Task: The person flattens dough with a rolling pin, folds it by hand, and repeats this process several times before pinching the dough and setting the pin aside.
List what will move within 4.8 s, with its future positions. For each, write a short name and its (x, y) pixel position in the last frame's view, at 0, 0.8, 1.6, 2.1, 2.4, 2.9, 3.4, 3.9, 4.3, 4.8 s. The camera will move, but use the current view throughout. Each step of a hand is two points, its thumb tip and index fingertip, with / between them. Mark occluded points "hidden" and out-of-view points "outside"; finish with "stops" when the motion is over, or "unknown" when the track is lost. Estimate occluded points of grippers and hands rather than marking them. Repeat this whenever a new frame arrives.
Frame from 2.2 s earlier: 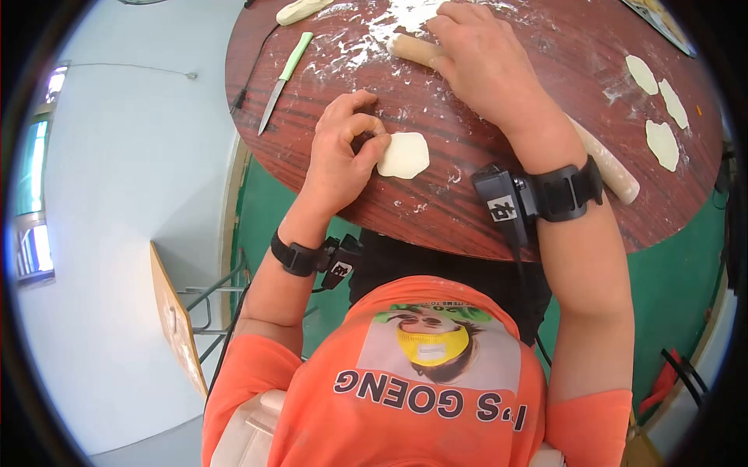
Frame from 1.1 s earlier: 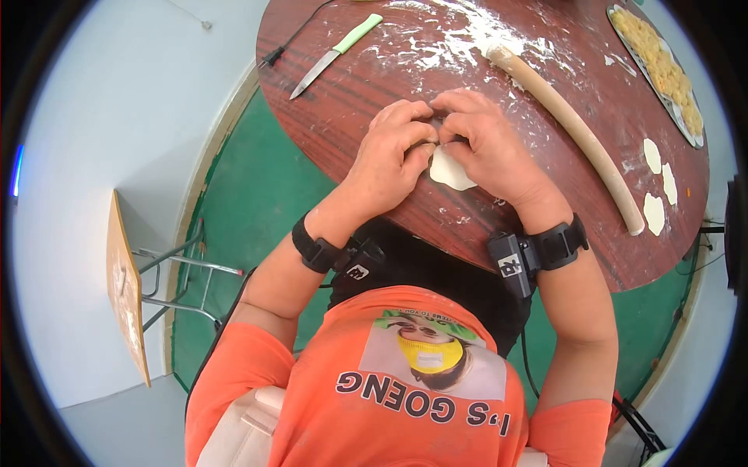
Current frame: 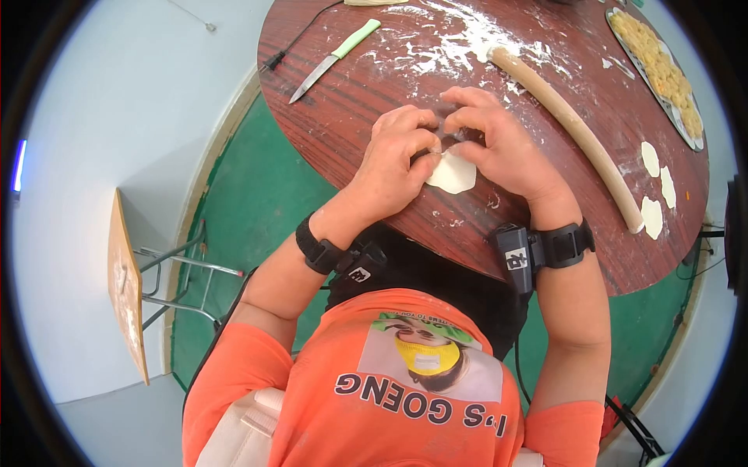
flat dough wrapper: (451, 170) (455, 173) (461, 175) (463, 179) (472, 180) (463, 74) (450, 53) (499, 114) (467, 157) (467, 170)
left hand: (431, 160)/(433, 150) (437, 167)/(439, 157) (446, 168)/(449, 157) (448, 176)/(457, 163) (454, 175)/(464, 163) (460, 63)/(463, 62) (439, 36)/(442, 32) (477, 95)/(481, 94) (420, 139)/(421, 120) (441, 234)/(450, 187)
right hand: (456, 145)/(452, 137) (463, 155)/(454, 145) (470, 155)/(465, 150) (479, 172)/(476, 167) (486, 179)/(483, 177) (523, 96)/(523, 90) (532, 93)/(535, 81) (551, 108)/(553, 90) (549, 104)/(552, 89) (536, 104)/(544, 92)

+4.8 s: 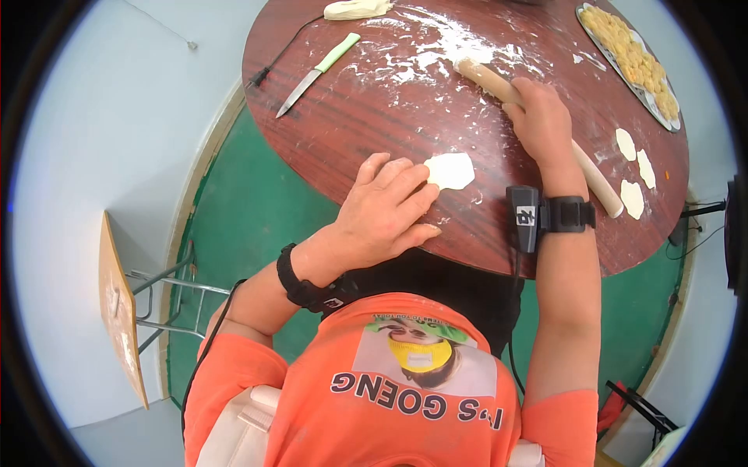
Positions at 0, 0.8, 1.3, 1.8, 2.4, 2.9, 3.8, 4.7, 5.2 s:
wooden rolling pin: (552, 126) (514, 160) (519, 149) (536, 152) (496, 183) (492, 157) (537, 131) (550, 137) (552, 138)
flat dough wrapper: (449, 170) (449, 168) (452, 162) (453, 162) (441, 187) (438, 168) (441, 168) (444, 173) (441, 161)
left hand: (429, 233)/(434, 187) (429, 254)/(430, 200) (423, 247)/(424, 187) (453, 263)/(468, 199) (412, 269)/(417, 224) (418, 258)/(419, 210) (418, 185)/(421, 151) (451, 160)/(459, 156) (454, 145)/(458, 141)
right hand: (510, 105)/(516, 92) (470, 140)/(481, 99) (476, 141)/(484, 129) (492, 136)/(504, 128) (456, 192)/(452, 151) (445, 133)/(451, 79) (493, 121)/(505, 110) (505, 122)/(516, 114) (507, 123)/(516, 115)

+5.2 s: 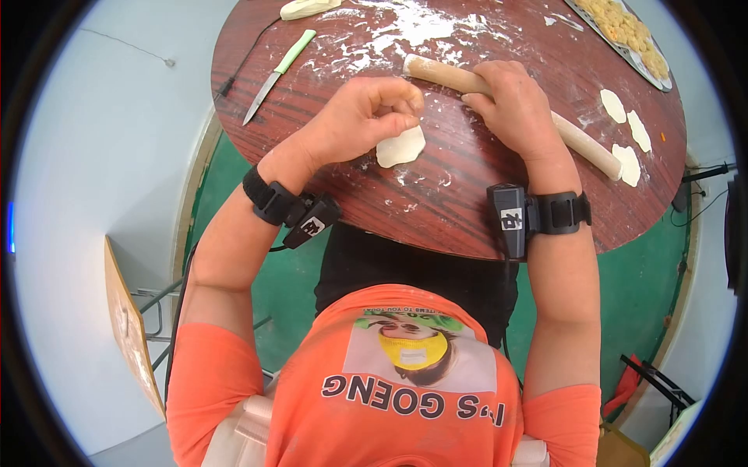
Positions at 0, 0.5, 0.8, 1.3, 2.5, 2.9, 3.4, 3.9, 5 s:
wooden rolling pin: (524, 104) (523, 103) (523, 105) (517, 108) (456, 151) (462, 139) (452, 134) (426, 157) (479, 147)
flat dough wrapper: (400, 145) (396, 143) (389, 143) (382, 162) (405, 169) (405, 168) (404, 167) (403, 175) (403, 164)
left hand: (410, 125)/(414, 121) (379, 111)/(386, 104) (348, 147)/(353, 114) (390, 229)/(384, 175) (395, 267)/(397, 225) (393, 261)/(396, 215) (391, 258)/(392, 218) (388, 256)/(386, 216) (389, 249)/(387, 208)
right hand: (472, 94)/(481, 85) (473, 92)/(481, 85) (470, 93)/(480, 83) (461, 100)/(471, 88) (421, 148)/(424, 101) (428, 143)/(433, 121) (409, 136)/(404, 82) (397, 173)/(376, 122) (451, 149)/(441, 91)

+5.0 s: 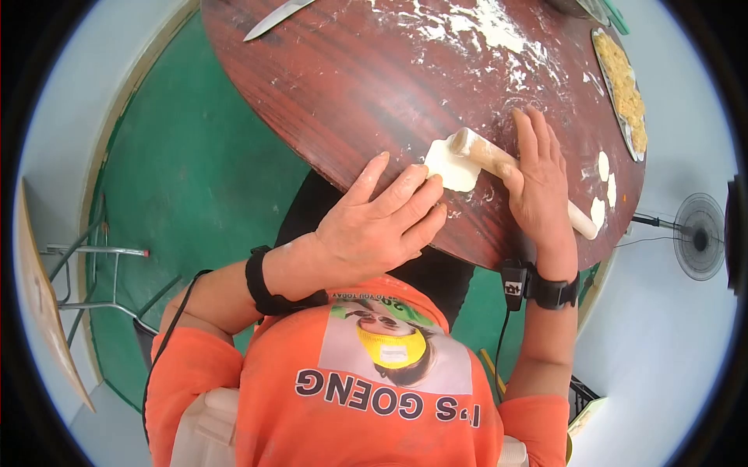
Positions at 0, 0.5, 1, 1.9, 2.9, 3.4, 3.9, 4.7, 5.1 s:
wooden rolling pin: (531, 180) (540, 198) (539, 191) (546, 181) (523, 154) (525, 157) (529, 165) (499, 103) (499, 103)
flat dough wrapper: (451, 165) (451, 165) (452, 164) (451, 164) (449, 161) (452, 162) (453, 164) (467, 167) (461, 164)
left hand: (409, 248)/(435, 211) (408, 244)/(432, 211) (407, 245)/(432, 211) (405, 249)/(430, 216) (403, 245)/(432, 208) (400, 251)/(436, 212) (399, 252)/(437, 210) (411, 235)/(428, 176) (424, 210)/(444, 174)
right hand: (496, 166)/(518, 114) (501, 187)/(518, 161) (501, 170)/(516, 126) (505, 165)/(518, 140) (465, 141)/(470, 108) (462, 124)/(477, 75) (491, 165)/(498, 138) (484, 171)/(493, 151) (472, 191)/(480, 179)

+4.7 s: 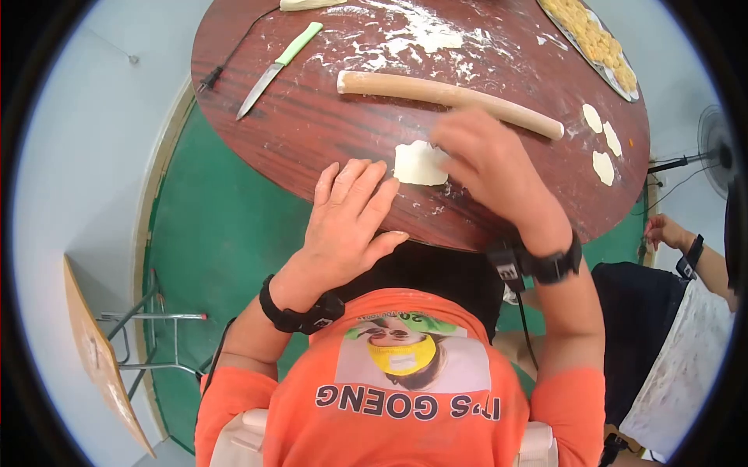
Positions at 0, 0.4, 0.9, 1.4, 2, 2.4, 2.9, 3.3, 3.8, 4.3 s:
flat dough wrapper: (421, 163) (419, 163) (419, 159) (419, 155) (429, 148) (436, 143) (441, 137) (420, 146) (429, 149) (443, 144)
left hand: (400, 237)/(393, 182) (403, 212)/(405, 176) (427, 182)/(434, 159) (410, 155)/(407, 152) (429, 147)/(418, 146) (423, 133)/(425, 128) (429, 127)/(435, 124) (413, 136)/(420, 132) (427, 147)/(428, 144) (426, 132)/(431, 127)
right hand: (440, 161)/(436, 140) (445, 184)/(445, 171) (441, 157)/(446, 152) (411, 155)/(421, 147) (420, 152)/(430, 145) (440, 136)/(437, 132) (444, 131)/(442, 126) (428, 142)/(427, 123) (433, 144)/(434, 127) (448, 142)/(447, 125)

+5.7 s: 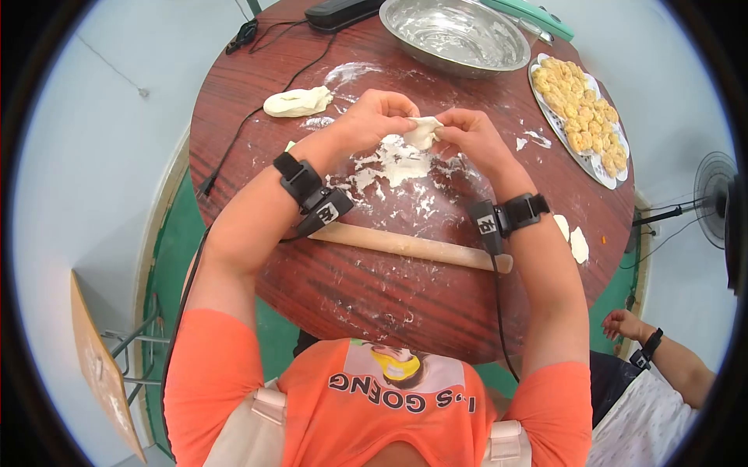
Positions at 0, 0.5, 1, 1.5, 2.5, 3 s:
flat dough wrapper: (423, 132) (424, 135) (411, 159) (448, 177) (535, 287) (535, 287)
left hand: (413, 128)/(417, 125) (412, 125)/(417, 120) (398, 147)/(404, 145) (429, 174)/(432, 174) (453, 302)/(480, 292) (381, 302)/(388, 291)
right hand: (435, 130)/(429, 130) (439, 143)/(432, 133) (429, 147)/(424, 148) (470, 180)/(465, 174) (536, 316)/(546, 308) (536, 303)/(552, 288)

